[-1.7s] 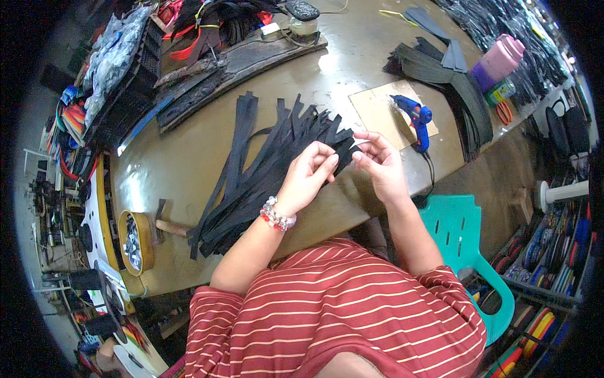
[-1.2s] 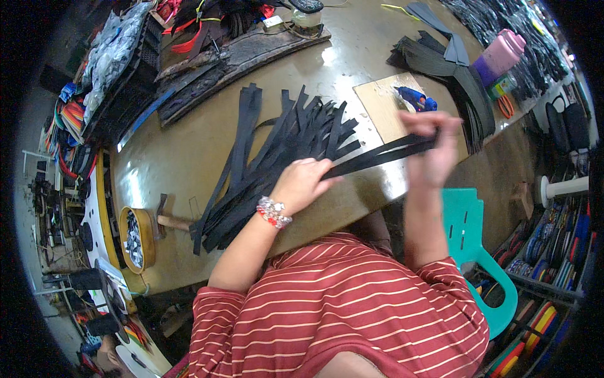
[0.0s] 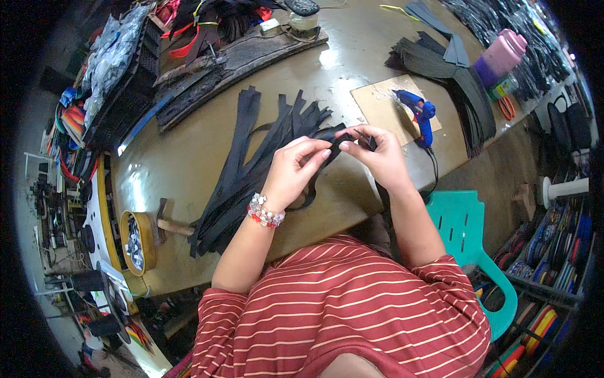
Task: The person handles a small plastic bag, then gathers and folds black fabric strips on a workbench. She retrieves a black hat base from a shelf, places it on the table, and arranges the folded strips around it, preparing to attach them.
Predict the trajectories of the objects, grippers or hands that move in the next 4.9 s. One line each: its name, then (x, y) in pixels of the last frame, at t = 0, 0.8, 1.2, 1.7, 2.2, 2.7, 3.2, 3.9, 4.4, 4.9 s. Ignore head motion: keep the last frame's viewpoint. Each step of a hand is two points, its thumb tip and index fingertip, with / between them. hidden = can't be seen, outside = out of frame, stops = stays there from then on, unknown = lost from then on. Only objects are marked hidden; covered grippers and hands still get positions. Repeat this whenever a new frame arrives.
bundle of black fabric strips: (340, 144) (457, 170) (370, 141) (367, 137) (352, 147) (474, 163) (348, 136) (344, 124) (331, 190) (495, 180)
left hand: (326, 155)/(326, 149) (298, 180)/(294, 177) (330, 164)/(323, 158) (307, 145)/(305, 136) (316, 162)/(302, 151) (300, 179)/(298, 173) (335, 145)/(328, 134) (297, 127)/(300, 132) (300, 150)/(309, 141) (315, 174)/(314, 163)
right hand: (339, 148)/(339, 127) (558, 172)/(540, 175) (364, 147)/(358, 131) (356, 144)/(351, 135) (326, 160)/(320, 119) (557, 152)/(549, 157) (345, 141)/(347, 126) (315, 132)/(320, 126) (285, 150)/(281, 138) unknown

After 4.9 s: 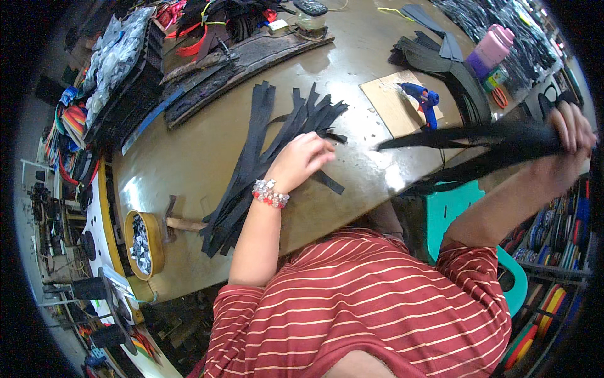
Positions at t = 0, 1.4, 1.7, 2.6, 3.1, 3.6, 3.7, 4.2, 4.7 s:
bundle of black fabric strips: (500, 146) (347, 183) (451, 134) (435, 142) (347, 186) (341, 188) (342, 189) (343, 181) (372, 155)
left hand: (333, 162)/(330, 152) (323, 135)/(316, 139) (320, 147)/(306, 147) (323, 161)/(317, 161) (307, 149)/(305, 145) (308, 153)/(303, 149) (305, 152)/(299, 144) (327, 165)/(323, 161) (337, 150)/(328, 146)
right hand: (586, 130)/(574, 111) (346, 107)/(337, 111) (523, 106)/(515, 109) (481, 111)/(468, 119) (327, 150)/(330, 137) (317, 148)/(323, 139) (318, 148)/(326, 142) (345, 131)/(338, 132) (349, 164)/(360, 141)

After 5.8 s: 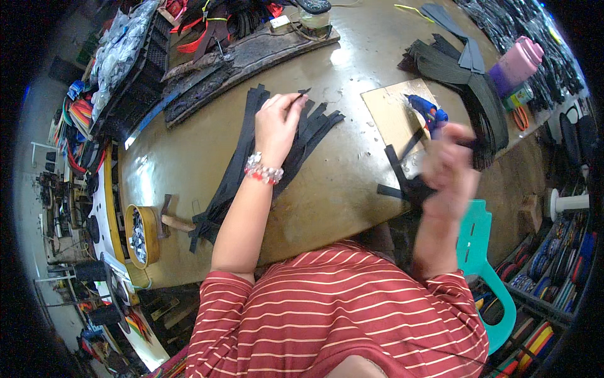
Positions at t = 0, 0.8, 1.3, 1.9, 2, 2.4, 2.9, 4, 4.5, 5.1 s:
bundle of black fabric strips: (418, 189) (425, 196) (334, 196) (338, 201) (350, 184) (478, 217) (347, 197) (371, 181) (349, 184) (351, 183)
left hand: (304, 104)/(302, 102) (305, 128)/(302, 125) (302, 140)/(299, 135) (327, 163)/(315, 139) (328, 179)/(324, 158) (311, 141)/(301, 135) (311, 151)/(306, 144) (330, 122)/(322, 119) (336, 124)/(330, 120) (331, 123)/(328, 121)
right hand: (456, 151)/(444, 130) (464, 162)/(459, 140) (315, 137)/(324, 134) (334, 130)/(335, 124) (406, 125)/(388, 119) (564, 200)/(562, 172) (342, 137)/(344, 135) (393, 126)/(389, 123) (355, 117)/(352, 123) (344, 124)/(349, 119)

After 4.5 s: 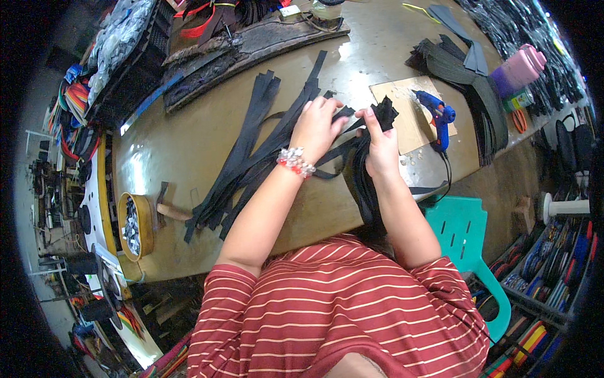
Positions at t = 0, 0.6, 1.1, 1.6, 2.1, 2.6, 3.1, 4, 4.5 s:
bundle of black fabric strips: (357, 175) (357, 174) (356, 174) (358, 176) (357, 175) (439, 179) (521, 264) (362, 181) (379, 176)
left hand: (344, 114)/(338, 110) (339, 113)/(336, 111) (341, 123)/(337, 112) (339, 125)/(336, 116) (333, 101)/(328, 98) (324, 172)/(324, 154) (279, 144)/(279, 129) (314, 93)/(308, 89) (328, 147)/(326, 154)
right hand: (366, 108)/(362, 114) (353, 115)/(357, 111) (354, 114)/(357, 112) (349, 114)/(355, 116) (350, 110)/(353, 105) (574, 134)/(559, 107) unknown

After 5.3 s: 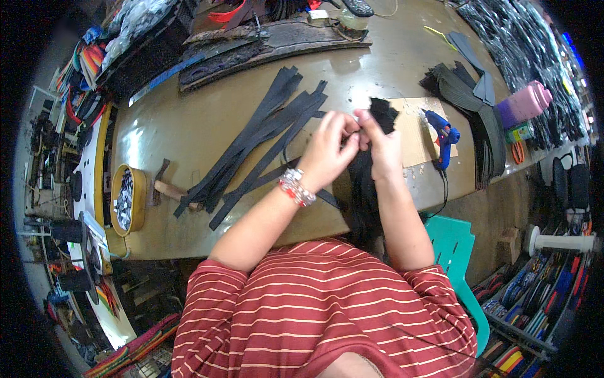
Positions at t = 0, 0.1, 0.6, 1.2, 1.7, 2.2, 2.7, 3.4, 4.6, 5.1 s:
bundle of black fabric strips: (363, 184) (377, 182) (460, 224) (352, 195) (368, 202) (338, 182) (350, 183) (468, 204) (341, 174) (345, 177)
left hand: (354, 137)/(353, 125) (351, 156)/(354, 140) (305, 118)/(300, 113) (322, 176)/(332, 165) (309, 93)/(304, 91) (322, 109)/(319, 108) (333, 131)/(334, 128) (306, 119)/(301, 116) (319, 114)/(326, 107) (318, 119)/(329, 113)
right hand: (368, 115)/(363, 112) (409, 112)/(403, 112) (541, 190)/(531, 165) (362, 127)/(354, 123) (394, 133)/(394, 140) (327, 115)/(334, 114) (356, 110)/(357, 108) (551, 190)/(542, 183) (335, 104)/(342, 95) (345, 100)/(350, 101)

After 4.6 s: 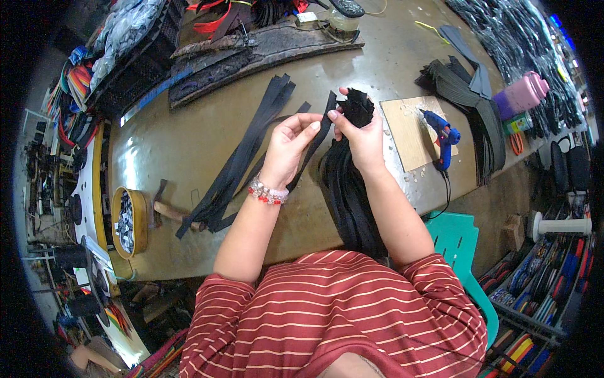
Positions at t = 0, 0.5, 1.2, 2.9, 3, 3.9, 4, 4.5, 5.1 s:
bundle of black fabric strips: (343, 184) (347, 187) (457, 204) (391, 180) (433, 182) (325, 179) (324, 180) (327, 175) (329, 177)
left hand: (316, 124)/(322, 116) (315, 129)/(326, 122) (318, 153)/(323, 151) (356, 176)/(352, 171) (333, 162)/(332, 157) (292, 114)/(290, 113) (295, 115)/(292, 113) (277, 109)/(282, 112) (277, 111)/(284, 116)
right hand: (332, 113)/(338, 102) (342, 108)/(346, 108) (542, 191)/(530, 161) (433, 133)/(425, 133) (508, 145)/(497, 140) (293, 110)/(301, 110) (295, 111)/(303, 109) (311, 106)/(306, 109) (319, 96)/(314, 97)

